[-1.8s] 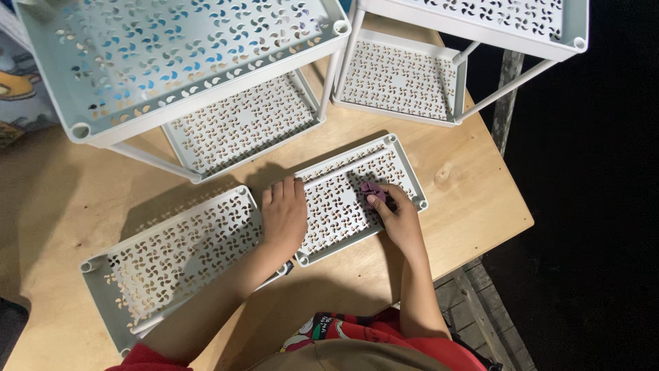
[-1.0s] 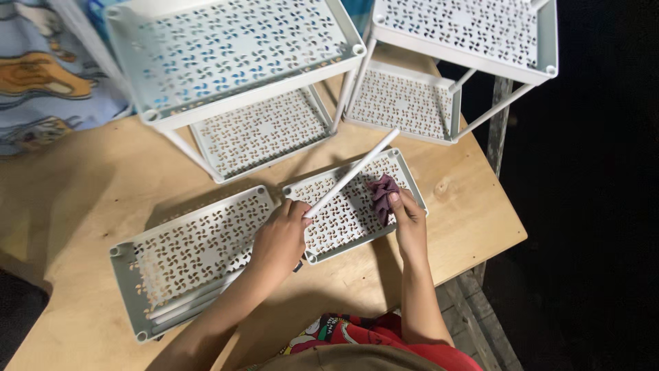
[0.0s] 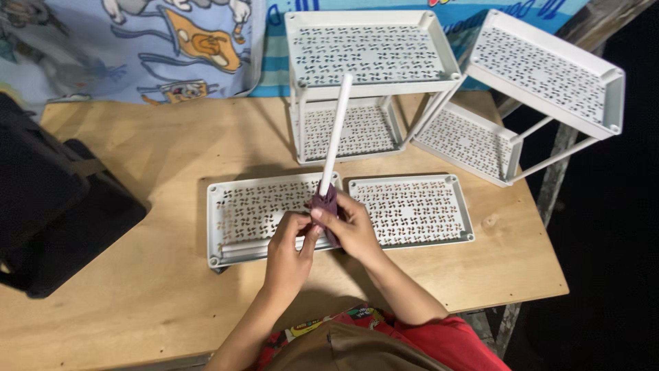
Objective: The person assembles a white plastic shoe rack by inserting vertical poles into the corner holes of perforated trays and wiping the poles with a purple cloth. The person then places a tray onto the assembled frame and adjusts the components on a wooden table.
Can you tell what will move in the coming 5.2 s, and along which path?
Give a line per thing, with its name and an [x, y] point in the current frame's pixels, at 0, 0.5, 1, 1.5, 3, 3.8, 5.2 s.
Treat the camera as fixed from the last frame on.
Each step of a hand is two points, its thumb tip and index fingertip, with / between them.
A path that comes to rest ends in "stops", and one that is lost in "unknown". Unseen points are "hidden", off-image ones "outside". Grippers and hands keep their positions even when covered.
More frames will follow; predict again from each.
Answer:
purple cloth: [326, 206] [334, 133] [312, 199] [350, 120] [333, 141] [303, 218] [312, 225]
white plastic pole: [334, 149] [330, 167] [311, 158] [338, 184] [327, 175] [295, 166] [307, 173]
left hand: [319, 228]/[308, 222] [322, 244]/[317, 237] [309, 238]/[305, 227] [325, 256]/[321, 241] [316, 243]/[322, 236] [302, 242]/[304, 246] [310, 247]/[311, 257]
right hand: [314, 212]/[312, 202] [333, 131]/[322, 133] [304, 199]/[299, 199] [350, 110]/[339, 116] [331, 139]/[321, 143] [295, 218]/[292, 223] [305, 227]/[302, 231]

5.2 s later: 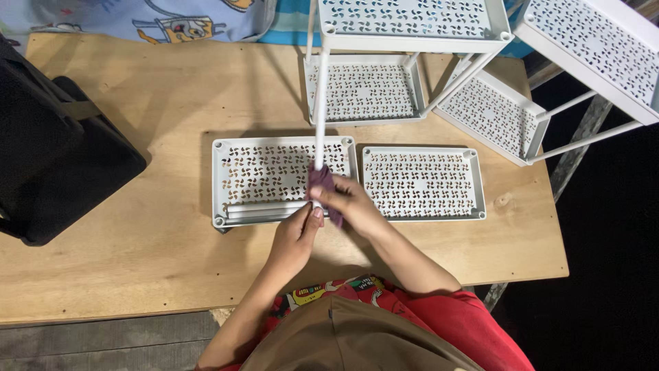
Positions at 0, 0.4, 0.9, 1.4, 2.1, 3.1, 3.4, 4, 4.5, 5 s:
purple cloth: [323, 189] [339, 185] [379, 123] [386, 170] hidden hidden hidden [383, 180] stops
white plastic pole: [320, 132] [345, 139] [360, 157] [353, 137] [417, 102] [391, 91] [393, 85] [383, 111] stops
white plastic pole: [268, 207] [268, 207] [268, 207] [268, 207] [268, 207] [268, 207] [268, 207] [268, 207] [297, 212] [345, 185]
left hand: [319, 212]/[318, 222] [328, 227]/[325, 227] [328, 234]/[326, 239] [319, 212]/[319, 215] [349, 176]/[341, 171] [352, 187]/[337, 153] [353, 187]/[338, 152] [292, 208]/[293, 191] [285, 217]/[285, 206] [327, 216]/[273, 178]
right hand: [316, 191]/[311, 194] [330, 178]/[325, 178] [381, 118]/[365, 116] [379, 180]/[385, 167] [368, 157]/[366, 144] [357, 138]/[361, 128] [356, 135]/[362, 127] [333, 197]/[331, 174] [325, 217]/[323, 210] [384, 210]/[377, 195]

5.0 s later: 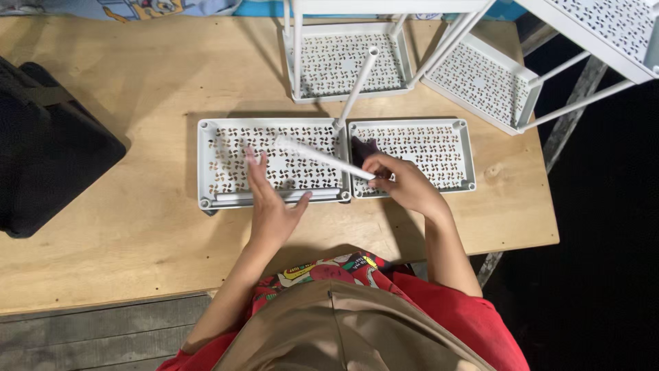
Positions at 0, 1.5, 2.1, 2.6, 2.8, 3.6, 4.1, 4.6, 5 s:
white plastic pole: [327, 160] [381, 156] [366, 158] [366, 159] [366, 159] [376, 175] stops
white plastic pole: [293, 193] [293, 193] [293, 193] [293, 193] [293, 193] [304, 193] [301, 188] [277, 178] [265, 174]
white plastic pole: [291, 198] [291, 198] [291, 198] [291, 198] [291, 198] [288, 197] [285, 191] [277, 170] [207, 158]
left hand: [312, 193]/[252, 156] [335, 188]/[336, 179] [334, 188]/[334, 180] [334, 188]/[335, 179] [336, 189]/[333, 166] [296, 204]/[290, 192] [291, 195]/[292, 183] [260, 186]/[263, 168] [218, 174]/[219, 159]
right hand: [371, 185]/[363, 169] [350, 179]/[352, 169] [343, 175]/[352, 166] [342, 177]/[346, 168] [344, 180]/[347, 170] [351, 187]/[353, 180] [369, 195]/[403, 179] [270, 212]/[275, 174] [251, 187]/[247, 176]

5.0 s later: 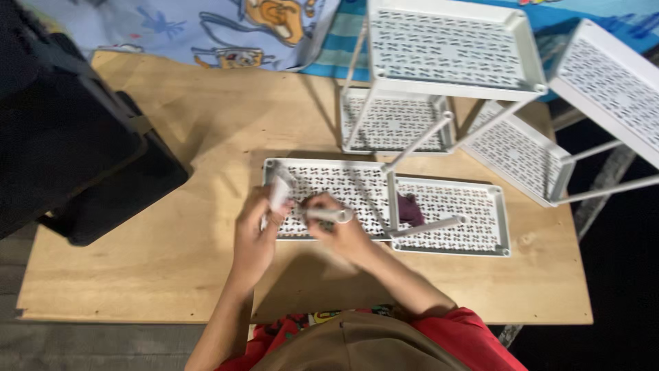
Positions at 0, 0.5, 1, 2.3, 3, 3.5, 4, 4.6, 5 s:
white plastic pole: [324, 214] [324, 144] [284, 144] [277, 149] [274, 135] stops
white plastic pole: [279, 194] [253, 167] [269, 177] [253, 177] [311, 200] [307, 203] [289, 209] [277, 224] [275, 228]
left hand: [285, 209]/[287, 196] [270, 193]/[257, 175] [278, 202]/[272, 186] [267, 200]/[261, 183] [279, 226]/[261, 190] [289, 246]/[266, 199] [290, 241]/[272, 200] [286, 243]/[273, 205] [282, 246]/[272, 211]
right hand: [304, 223]/[303, 213] [292, 166]/[295, 157] [275, 166]/[278, 160] [277, 176]/[281, 153] [287, 228]/[284, 214] [289, 226]/[289, 217] [278, 230]/[280, 221] [274, 241]/[269, 230] [274, 243]/[276, 234]

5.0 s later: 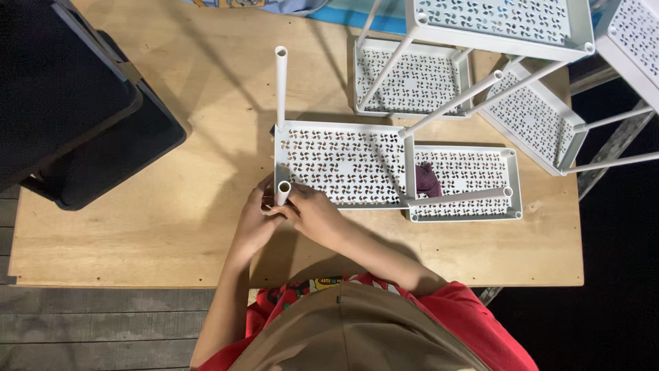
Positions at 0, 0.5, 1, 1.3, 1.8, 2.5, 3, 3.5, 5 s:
purple cloth: [427, 180] [427, 180] [427, 180] [427, 180] [430, 174] [550, 199] [558, 225] hidden hidden
white perforated tray: [464, 183] [464, 183] [464, 183] [464, 183] [464, 183] [475, 174] [517, 159] [552, 159] [551, 123]
white plastic pole: [282, 194] [269, 187] stops
left hand: [287, 212]/[275, 175] [288, 232]/[270, 216] [380, 244]/[380, 232] [424, 243]/[432, 228] [431, 228]/[435, 213] [451, 217]/[466, 209] [485, 213]/[508, 200] [504, 228]/[542, 207] [537, 225]/[572, 202]
right hand: [281, 209]/[282, 199] [304, 219]/[301, 191] [436, 228]/[437, 218] [452, 206]/[457, 192] [434, 188]/[445, 175] [553, 212]/[568, 200] [536, 233]/[556, 231] [488, 201]/[498, 191] outside

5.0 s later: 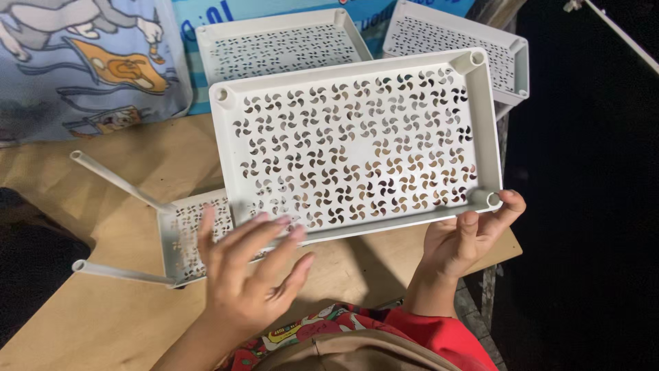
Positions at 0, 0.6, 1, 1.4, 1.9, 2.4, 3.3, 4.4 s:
white perforated tray: [356, 149] [300, 158] [262, 167] [246, 174] [257, 182] [241, 174] [245, 167] [234, 174]
left hand: [303, 257]/[293, 234] [74, 274]/[11, 264] [138, 257]/[142, 245] [100, 280]/[142, 233] [132, 259]/[144, 227] [105, 285]/[141, 237] [139, 272]/[160, 229] [161, 267]/[196, 244]
right hand: [471, 210]/[504, 194] [420, 221]/[455, 196] [379, 219]/[412, 196] [348, 215]/[380, 191] [347, 212]/[377, 187] [342, 220]/[370, 197] [164, 301]/[120, 270] [170, 274]/[97, 264]

